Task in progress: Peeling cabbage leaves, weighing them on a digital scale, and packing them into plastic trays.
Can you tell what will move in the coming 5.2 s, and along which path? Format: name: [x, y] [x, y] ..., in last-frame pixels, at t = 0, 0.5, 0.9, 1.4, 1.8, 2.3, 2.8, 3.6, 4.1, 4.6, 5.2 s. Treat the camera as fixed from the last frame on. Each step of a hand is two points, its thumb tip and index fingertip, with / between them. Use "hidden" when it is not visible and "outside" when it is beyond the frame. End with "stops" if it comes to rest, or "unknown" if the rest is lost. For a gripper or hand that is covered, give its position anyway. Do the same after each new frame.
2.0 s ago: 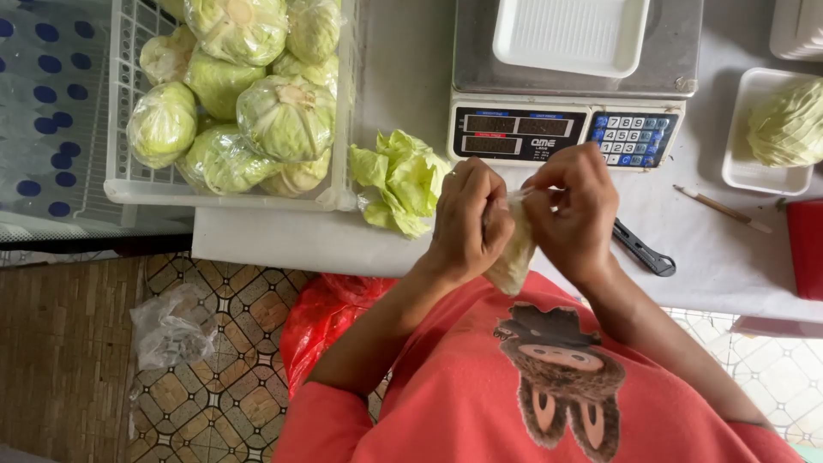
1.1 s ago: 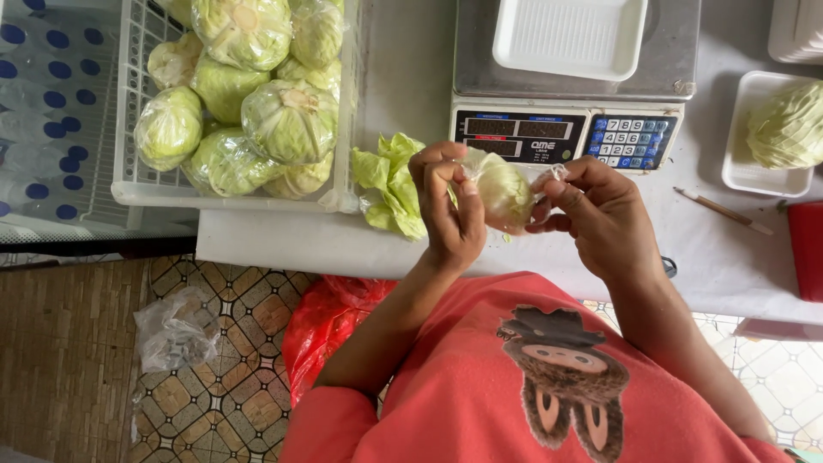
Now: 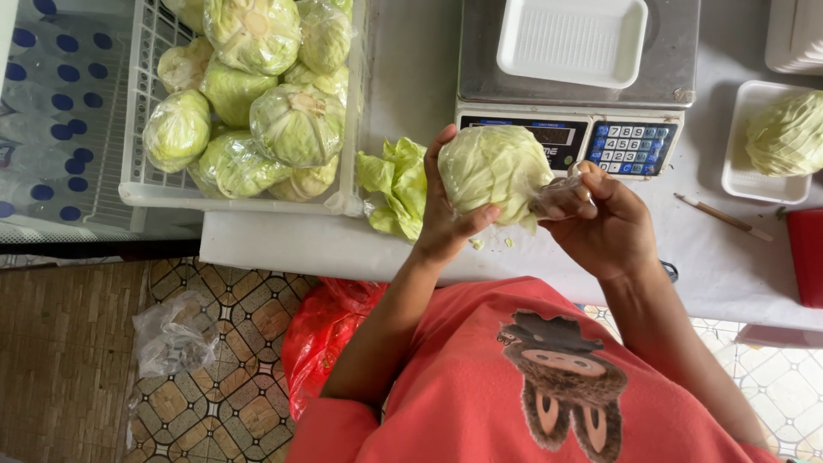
pale green cabbage head: [494, 174] [511, 191] [500, 192] [498, 188] [491, 194] [505, 234] [480, 188] [490, 221] [517, 229] [498, 218] [525, 206]
clear plastic wrap: [556, 197] [574, 206] [535, 207] [542, 209] [516, 204] [527, 249] [520, 203] [564, 172] [565, 157] [460, 157] [408, 172]
left hand: [499, 210]/[451, 128] [512, 240]/[466, 152] [525, 235]/[467, 147] [514, 232]/[460, 138] [514, 231]/[461, 142] [516, 283]/[475, 204] [514, 232]/[434, 165] [436, 227]/[476, 152] [464, 237]/[477, 143] [493, 226]/[484, 169] [398, 163]/[397, 165]
right hand: [589, 186]/[587, 199] [615, 177]/[619, 186] [547, 208]/[545, 202] [554, 198]/[559, 195] [537, 188]/[529, 186] [698, 103]/[707, 102] [542, 209]/[543, 205] [601, 151]/[596, 155] [609, 136]/[601, 130] [515, 211]/[510, 181] [560, 182]/[533, 167]

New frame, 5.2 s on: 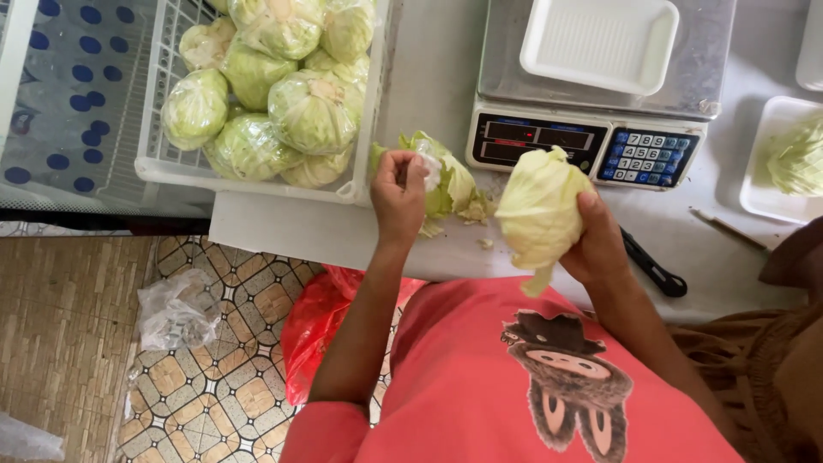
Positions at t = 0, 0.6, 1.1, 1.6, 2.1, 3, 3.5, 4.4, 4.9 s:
pale green cabbage head: [541, 210] [538, 178] [549, 163] [504, 194] [475, 212] [528, 204] [515, 192] [496, 229] [445, 196]
clear plastic wrap: [426, 167] [416, 140] [437, 149] stops
pale outer cabbage leaf: hidden hidden hidden hidden hidden hidden [557, 183] [575, 205] [522, 204]
left hand: [415, 157]/[414, 159] [448, 173]/[439, 149] [485, 195]/[473, 165] [485, 189]/[482, 163] [405, 184]/[486, 138] [451, 210]/[473, 142] [525, 215]/[485, 172] [461, 216]/[496, 188] [438, 183]/[481, 179]
right hand: [579, 188]/[552, 170] [580, 178]/[567, 155] [585, 165]/[535, 172] [496, 228]/[555, 176] [561, 257]/[582, 211] [586, 209]/[570, 175] [534, 231]/[562, 154] [538, 203]/[535, 183] [522, 185]/[532, 181]

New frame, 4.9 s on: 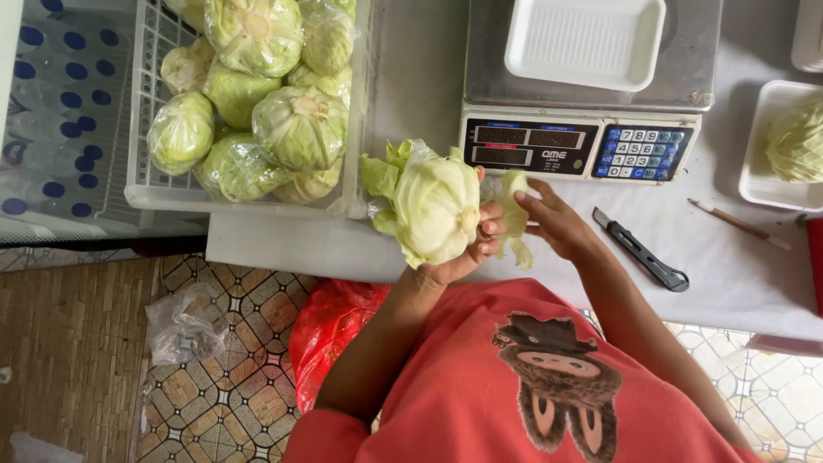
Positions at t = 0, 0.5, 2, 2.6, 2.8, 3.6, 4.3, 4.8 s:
pale green cabbage head: [436, 208] [476, 183] [498, 203] [503, 206] [504, 207] [502, 237] [515, 262] [522, 293]
black utility knife: [642, 251] [631, 243] [554, 255] [554, 249] [565, 260] [570, 271] [588, 288] [593, 302]
left hand: [428, 196]/[471, 189] [422, 181]/[518, 170] [456, 170]/[524, 174] [461, 174]/[527, 178] [461, 179]/[521, 183] [474, 191]/[543, 207] [507, 206]/[564, 241] [528, 234]/[570, 277]
right hand: [516, 189]/[527, 182] [631, 256]/[634, 231] [551, 264]/[540, 202] [558, 263]/[537, 210] [548, 269]/[541, 205] [551, 286]/[538, 228] [571, 300]/[543, 243] [591, 314]/[548, 279]

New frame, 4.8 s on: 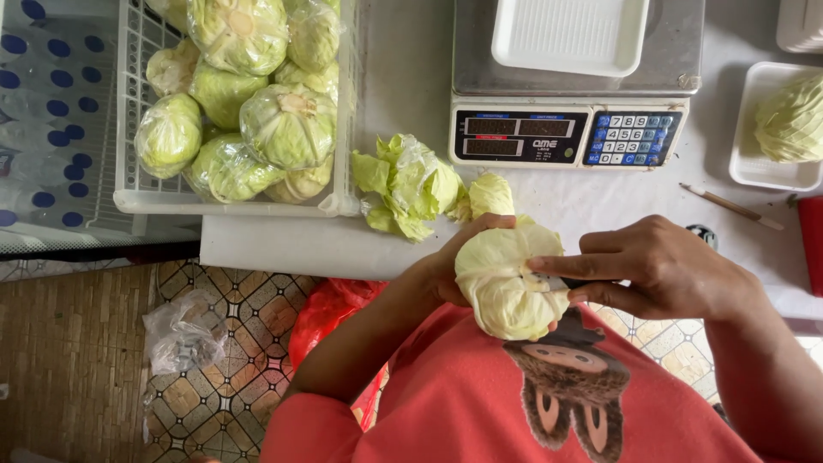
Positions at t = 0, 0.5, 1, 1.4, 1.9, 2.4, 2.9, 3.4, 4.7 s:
pale green cabbage head: [512, 279] [512, 256] [503, 239] [502, 262] [503, 276] [502, 273] [501, 257] [495, 213] [630, 14]
black utility knife: [579, 280] [570, 275] [610, 257] [586, 287] [573, 288] [562, 274] [564, 261] [567, 213] [638, 243]
left hand: [515, 220]/[559, 261] [498, 199]/[558, 229] [473, 192]/[547, 194] [496, 209]/[518, 229] [517, 218]/[540, 258] [510, 212]/[529, 257] [500, 196]/[557, 234] [458, 191]/[521, 153] [622, 66]/outside
right hand: [579, 295]/[536, 262] [565, 288]/[532, 237] [607, 274]/[578, 205] [579, 307]/[530, 248] [562, 317]/[514, 258] [560, 294]/[520, 253] [560, 281]/[526, 240] [572, 221]/[559, 193] [597, 240]/[600, 211]

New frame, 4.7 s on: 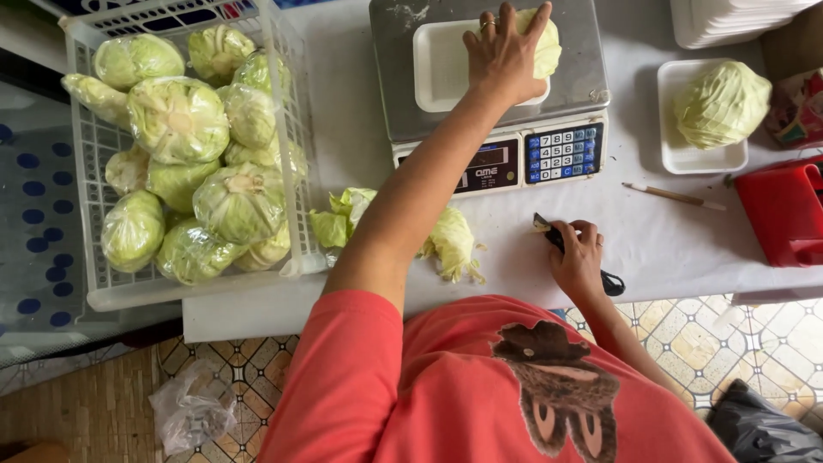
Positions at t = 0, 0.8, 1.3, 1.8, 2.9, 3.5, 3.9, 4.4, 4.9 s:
pale green cabbage head: [532, 44] [495, 63] stops
black utility knife: [575, 255] [553, 236] [542, 269] stops
small plastic-wrapped cabbage: [251, 116] [251, 116] [251, 116] [251, 116] [249, 116] [270, 160] [436, 220] [439, 246] [457, 241]
left hand: [539, 88]/[545, 4] [415, 117]/[413, 107] [371, 232]/[353, 209] [398, 335]/[397, 321] [255, 141]/[244, 78] [231, 169]/[220, 122] [401, 210]/[416, 176] [380, 216]/[388, 214] [428, 231]/[415, 239]
right hand: [559, 248]/[555, 220] [550, 237]/[554, 222] [550, 231]/[558, 216] [553, 228]/[556, 224] [561, 228]/[562, 224] [552, 205]/[553, 198] [454, 247]/[445, 203] [465, 267]/[454, 239] [457, 273]/[470, 217]

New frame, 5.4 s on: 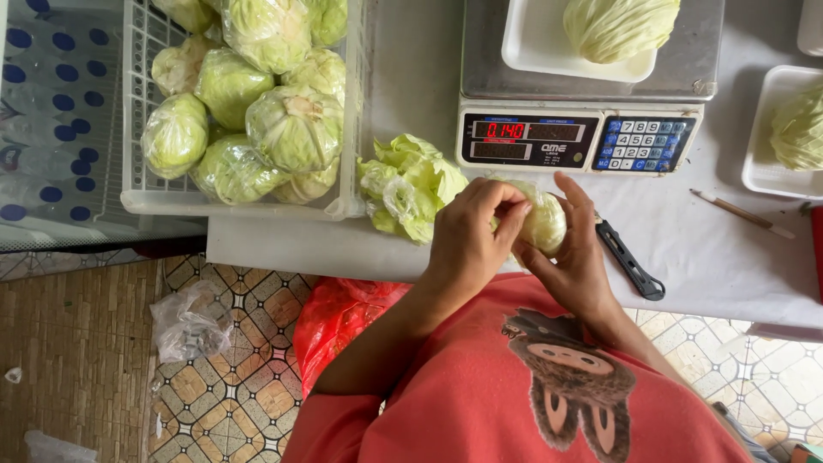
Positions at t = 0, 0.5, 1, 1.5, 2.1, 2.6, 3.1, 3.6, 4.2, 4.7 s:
black utility knife: [626, 256] [626, 256] [626, 256] [626, 256] [626, 256] [626, 256] [626, 256] [626, 256] [626, 256] [619, 241]
small plastic-wrapped cabbage: [532, 220] [530, 221] [530, 221] [544, 224] [549, 236] [574, 215] [572, 210] [569, 210] [546, 220] [523, 199]
left hand: [524, 203]/[517, 204] [520, 213]/[515, 214] [520, 216]/[515, 218] [529, 202]/[528, 173] [522, 189]/[520, 190] [559, 212]/[577, 201] [549, 211]/[541, 216] [548, 210]/[541, 207] [534, 190]/[524, 190] [505, 175]/[498, 176]
right hand: [516, 245]/[560, 181] [515, 247]/[549, 190] [513, 243]/[545, 194] [527, 239]/[557, 189] [546, 236]/[553, 197] [591, 201]/[587, 179] [592, 195]/[580, 178] [587, 200]/[582, 174] [569, 221]/[566, 190] [618, 259]/[624, 239]

